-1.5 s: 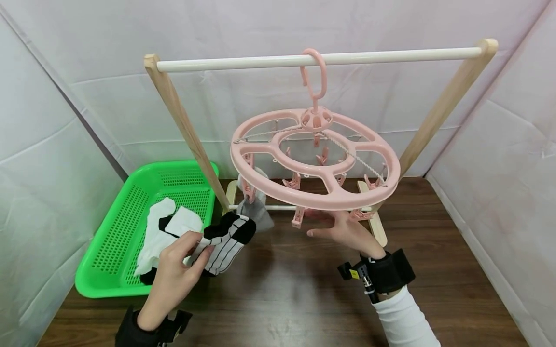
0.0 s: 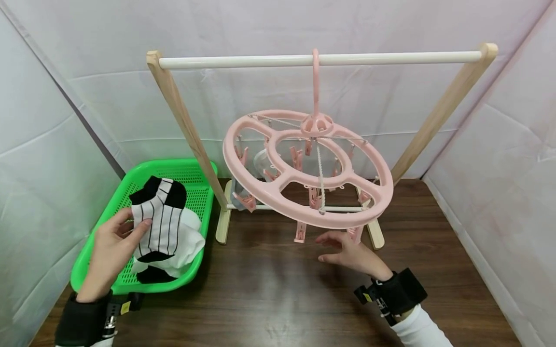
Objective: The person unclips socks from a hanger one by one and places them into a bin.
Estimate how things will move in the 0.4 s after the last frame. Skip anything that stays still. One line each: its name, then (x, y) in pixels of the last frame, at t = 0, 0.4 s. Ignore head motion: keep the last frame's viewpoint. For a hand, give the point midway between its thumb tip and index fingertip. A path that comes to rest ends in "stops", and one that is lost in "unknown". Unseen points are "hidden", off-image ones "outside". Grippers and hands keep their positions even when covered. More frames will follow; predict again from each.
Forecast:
black and white striped sock: (159, 220) (147, 221)
left hand: (158, 215) (143, 211)

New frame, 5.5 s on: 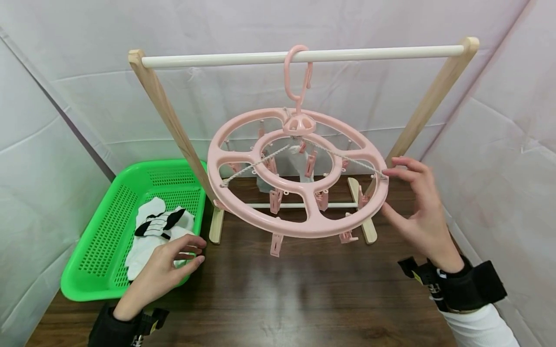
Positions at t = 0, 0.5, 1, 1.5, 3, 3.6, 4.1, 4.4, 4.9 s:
pink round clip hanger: (298, 167) (297, 168) (288, 167) (284, 162) (281, 149) stops
left hand: (212, 249) (212, 250) (212, 251) (211, 252) (209, 255) (210, 256) (226, 232) (248, 216) (256, 218)
right hand: (381, 185) (376, 198) (364, 212) (338, 224) (283, 227) (288, 222) stops

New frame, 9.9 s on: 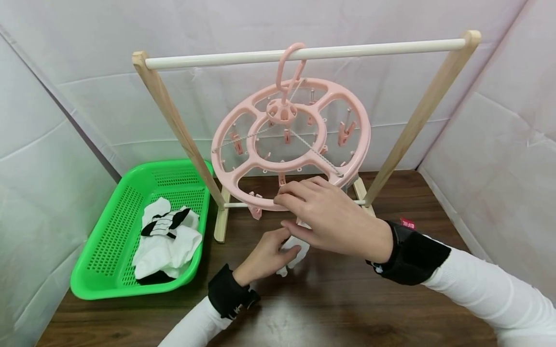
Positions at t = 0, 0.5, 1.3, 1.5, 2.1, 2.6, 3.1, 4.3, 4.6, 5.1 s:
pink round clip hanger: (289, 142) (287, 145) (283, 146) (282, 146) (277, 143) (274, 145) (273, 143) (288, 154) (281, 155) (281, 155)
white sock: (295, 252) (293, 246) (272, 252) (270, 253) (262, 253) (258, 254) (263, 252) (254, 248) (237, 252) (192, 248)
left hand: (303, 240) (297, 246) (275, 254) (273, 253) (273, 246) (269, 245) (270, 248) (261, 249) (249, 246) (199, 233)
right hand: (283, 212) (338, 207) (289, 220) (282, 219) (264, 219) (253, 219) (262, 214) (284, 215) (295, 229) (305, 239)

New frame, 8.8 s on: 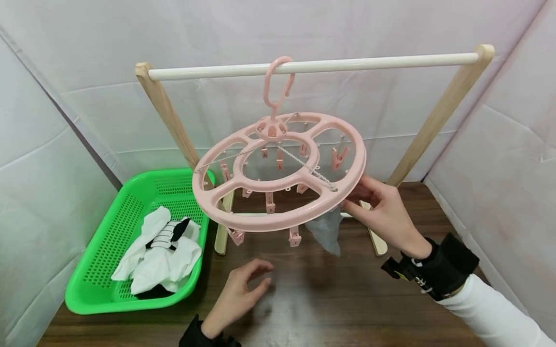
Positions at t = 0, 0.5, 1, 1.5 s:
gray sock: (326, 230) (326, 230) (323, 245) (319, 251)
left hand: (276, 270) (300, 247) (320, 241) (313, 243)
right hand: (340, 192) (330, 206) (330, 216) (332, 218)

